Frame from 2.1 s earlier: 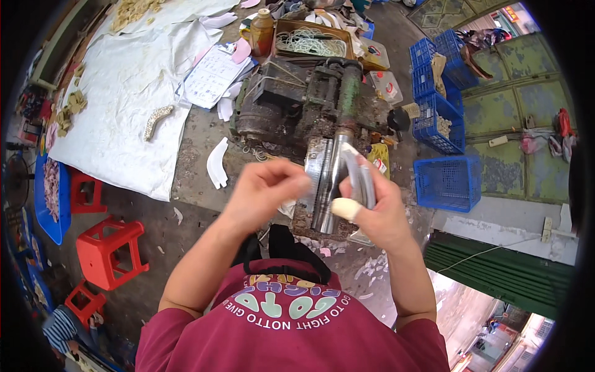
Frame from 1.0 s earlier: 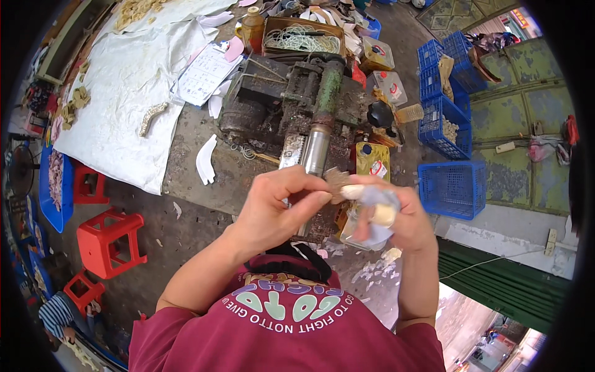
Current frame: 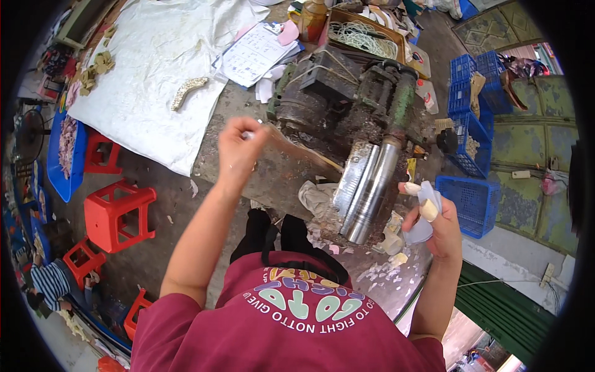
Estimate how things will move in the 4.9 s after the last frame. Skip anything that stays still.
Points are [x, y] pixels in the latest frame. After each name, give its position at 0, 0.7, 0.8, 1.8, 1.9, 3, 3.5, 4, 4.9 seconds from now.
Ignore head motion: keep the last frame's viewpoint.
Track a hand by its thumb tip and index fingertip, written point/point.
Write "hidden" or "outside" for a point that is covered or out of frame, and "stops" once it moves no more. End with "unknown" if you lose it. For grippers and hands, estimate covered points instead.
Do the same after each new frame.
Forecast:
stack of curved white-backed glitter pieces: [426, 210] [405, 198] [387, 199] [450, 215] [428, 219] [420, 202] [390, 201] [441, 202] [430, 205]
curved gold glitter piece with white back: [293, 149] [253, 142] stops
curved gold glitter piece with white back: hidden hidden hidden [398, 204] [416, 206] [241, 139] [254, 148] stops
curved gold glitter piece with white back: hidden hidden hidden hidden hidden hidden hidden [408, 214] [425, 200]
left hand: [266, 130]/[259, 131] [285, 195]/[285, 178] [357, 207]/[354, 206] [370, 201]/[374, 199] [387, 212]/[389, 200] [240, 164]/[241, 153] [387, 206]/[385, 207] [388, 207]/[380, 211] [418, 205]/[413, 216]
right hand: [424, 202]/[409, 187] [378, 217]/[393, 170] [359, 219]/[377, 168] [439, 225]/[425, 204] [423, 227]/[410, 206] [405, 212]/[403, 185] [355, 226]/[383, 171] [437, 193]/[425, 188] [453, 196]/[406, 162]

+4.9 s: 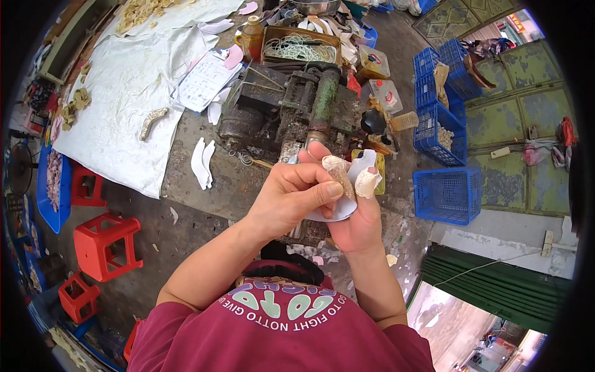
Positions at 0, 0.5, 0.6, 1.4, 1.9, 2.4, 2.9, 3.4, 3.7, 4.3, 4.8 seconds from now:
stack of curved white-backed glitter pieces: [353, 186] [374, 215] [365, 215] [385, 186] [333, 185] [313, 201] [378, 185] [363, 177] [358, 189] [310, 196] [316, 201]
curved gold glitter piece with white back: [340, 180] [327, 207] [330, 210] [212, 148] [198, 160] [198, 160] [198, 160] [198, 160] [198, 160] hidden hidden
curved gold glitter piece with white back: hidden hidden hidden hidden hidden hidden [341, 191] [276, 183] [171, 138] [190, 162] [190, 162]
left hand: [336, 187]/[335, 199] [316, 189]/[315, 192] [321, 194]/[320, 192] [191, 153]/[191, 153] [230, 184]/[225, 170] [304, 199]/[305, 201] [309, 203]/[311, 184] [258, 174]/[255, 173] [182, 152]/[179, 152] [296, 195]/[297, 196] [307, 191]/[307, 193]
right hand: [375, 171]/[322, 149] [375, 200]/[348, 183] [362, 202]/[336, 187] [390, 176]/[375, 182] [302, 207]/[317, 169] [284, 226]/[296, 177] [354, 192]/[361, 166] [345, 182]/[352, 161] [359, 178]/[350, 168] [282, 211]/[300, 166] [285, 219]/[310, 161]

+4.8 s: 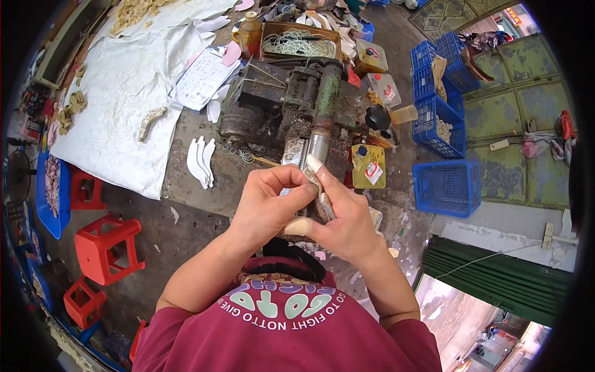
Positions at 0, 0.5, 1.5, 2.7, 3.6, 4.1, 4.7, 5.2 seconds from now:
stack of curved white-backed glitter pieces: [324, 199] [375, 194] [350, 194] [352, 209] [349, 177] [366, 172] [310, 202] [376, 206]
curved gold glitter piece with white back: [313, 181] [349, 200] [194, 156] hidden hidden hidden hidden hidden
curved gold glitter piece with white back: hidden hidden hidden [342, 203] [327, 187] [199, 145] [191, 161] hidden
curved gold glitter piece with white back: hidden hidden hidden hidden hidden hidden [299, 189] [330, 193]
left hand: [314, 189]/[314, 191] [335, 208]/[339, 199] [193, 172]/[194, 166] [327, 204]/[333, 204] [286, 186]/[286, 175] [178, 148]/[177, 149] [285, 192]/[294, 196] [319, 194]/[322, 195]
right hand: [293, 217]/[316, 159] [355, 203]/[363, 163] [351, 182]/[342, 165] [329, 246]/[319, 180] [336, 189]/[342, 157] [351, 182]/[358, 161] [290, 212]/[303, 170] [351, 204]/[352, 187]

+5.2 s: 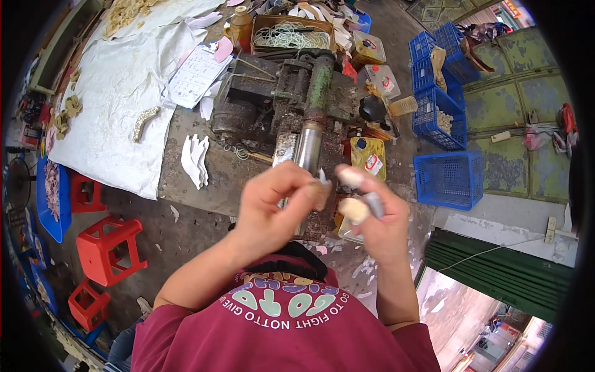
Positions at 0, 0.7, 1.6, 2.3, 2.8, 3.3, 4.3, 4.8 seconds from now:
stack of curved white-backed glitter pieces: [372, 203] [369, 190] [362, 258] [299, 193] [338, 189] [373, 183] [374, 166] [355, 173]
curved gold glitter piece with white back: [321, 191] [281, 178] [188, 160] [183, 161] [183, 161] [183, 161] hidden hidden
curved gold glitter piece with white back: hidden hidden hidden hidden [319, 196] [339, 194] [265, 171] [187, 156]
left hand: [311, 192]/[314, 192] [254, 176]/[249, 160] [185, 171]/[192, 173] [293, 201]/[294, 200] [314, 211]/[312, 212] [333, 190]/[330, 195] [236, 163]/[234, 164] [200, 179]/[201, 170]
right hand: [345, 201]/[347, 183] [371, 165]/[362, 158] [369, 235]/[357, 235] [272, 221]/[282, 162] [308, 219]/[301, 167] [361, 176]/[367, 144] [353, 170]/[360, 145] [326, 182]/[340, 152]

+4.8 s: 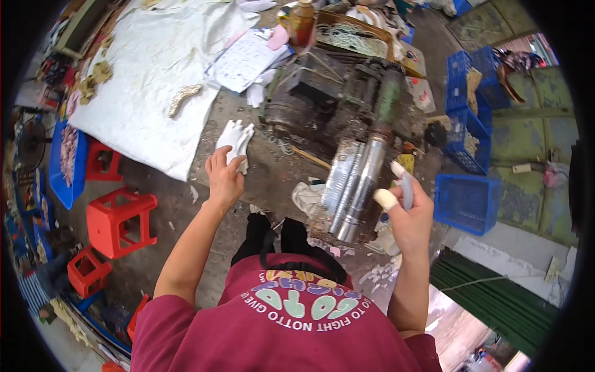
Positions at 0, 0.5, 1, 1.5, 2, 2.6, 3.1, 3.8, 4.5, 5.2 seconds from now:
stack of curved white-backed glitter pieces: [407, 190] [378, 201] [459, 190] [392, 183] [417, 187] [364, 193] [376, 208] [406, 188] [412, 182] [378, 203]
curved gold glitter piece with white back: hidden hidden [409, 204] [380, 200] [231, 132] [235, 150] hidden hidden hidden hidden
curved gold glitter piece with white back: hidden hidden hidden hidden hidden hidden [372, 203] [377, 199] [206, 125] hidden
left hand: [239, 167]/[242, 159] [374, 199]/[370, 204] [370, 192]/[367, 193] [334, 191]/[336, 177] [214, 135]/[210, 135] [358, 201]/[357, 197] [375, 205]/[374, 208] [344, 192]/[345, 176] [211, 148]/[210, 146] [375, 202]/[372, 207]
right hand: [379, 194]/[395, 167] [339, 244]/[350, 173] [439, 183]/[447, 163] [380, 192]/[384, 165] [395, 188]/[407, 164] [332, 213]/[359, 161] [339, 240]/[358, 175] [388, 197]/[392, 173] [390, 185]/[403, 159] [336, 242]/[356, 173]

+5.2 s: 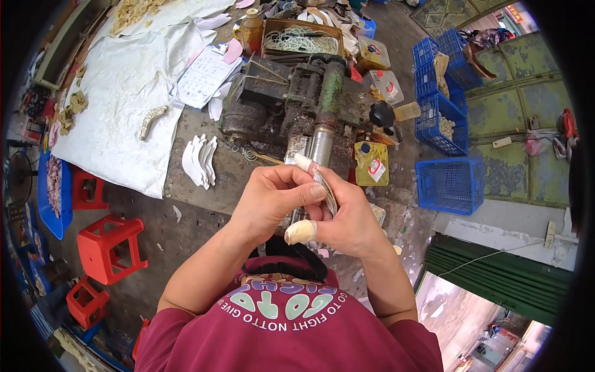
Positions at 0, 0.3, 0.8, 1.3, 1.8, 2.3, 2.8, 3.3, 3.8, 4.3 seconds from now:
stack of curved white-backed glitter pieces: [325, 191] [333, 190] [376, 174] [391, 182] [379, 168] [367, 175] [321, 191] [414, 177] [351, 175] [381, 173]
curved gold glitter piece with white back: hidden hidden [342, 192] [355, 192] [287, 177] [185, 161] hidden hidden hidden hidden
curved gold glitter piece with white back: hidden hidden hidden hidden hidden hidden [312, 180] [330, 196] [331, 190] [171, 142]
left hand: [319, 189]/[319, 194] [330, 186]/[329, 190] [329, 191]/[326, 194] [325, 199]/[321, 180] [257, 167]/[255, 168] [197, 181]/[194, 176] [313, 187]/[316, 188] [319, 195]/[321, 191] [292, 186]/[291, 174] [170, 152]/[169, 153]
right hand: [288, 233]/[303, 166] [297, 243]/[314, 165] [360, 172]/[346, 158] [368, 192]/[371, 163] [356, 174]/[366, 149] [339, 181]/[354, 150] [288, 221]/[303, 158] [397, 177]/[401, 150] [339, 184]/[341, 158] [363, 176]/[368, 153]

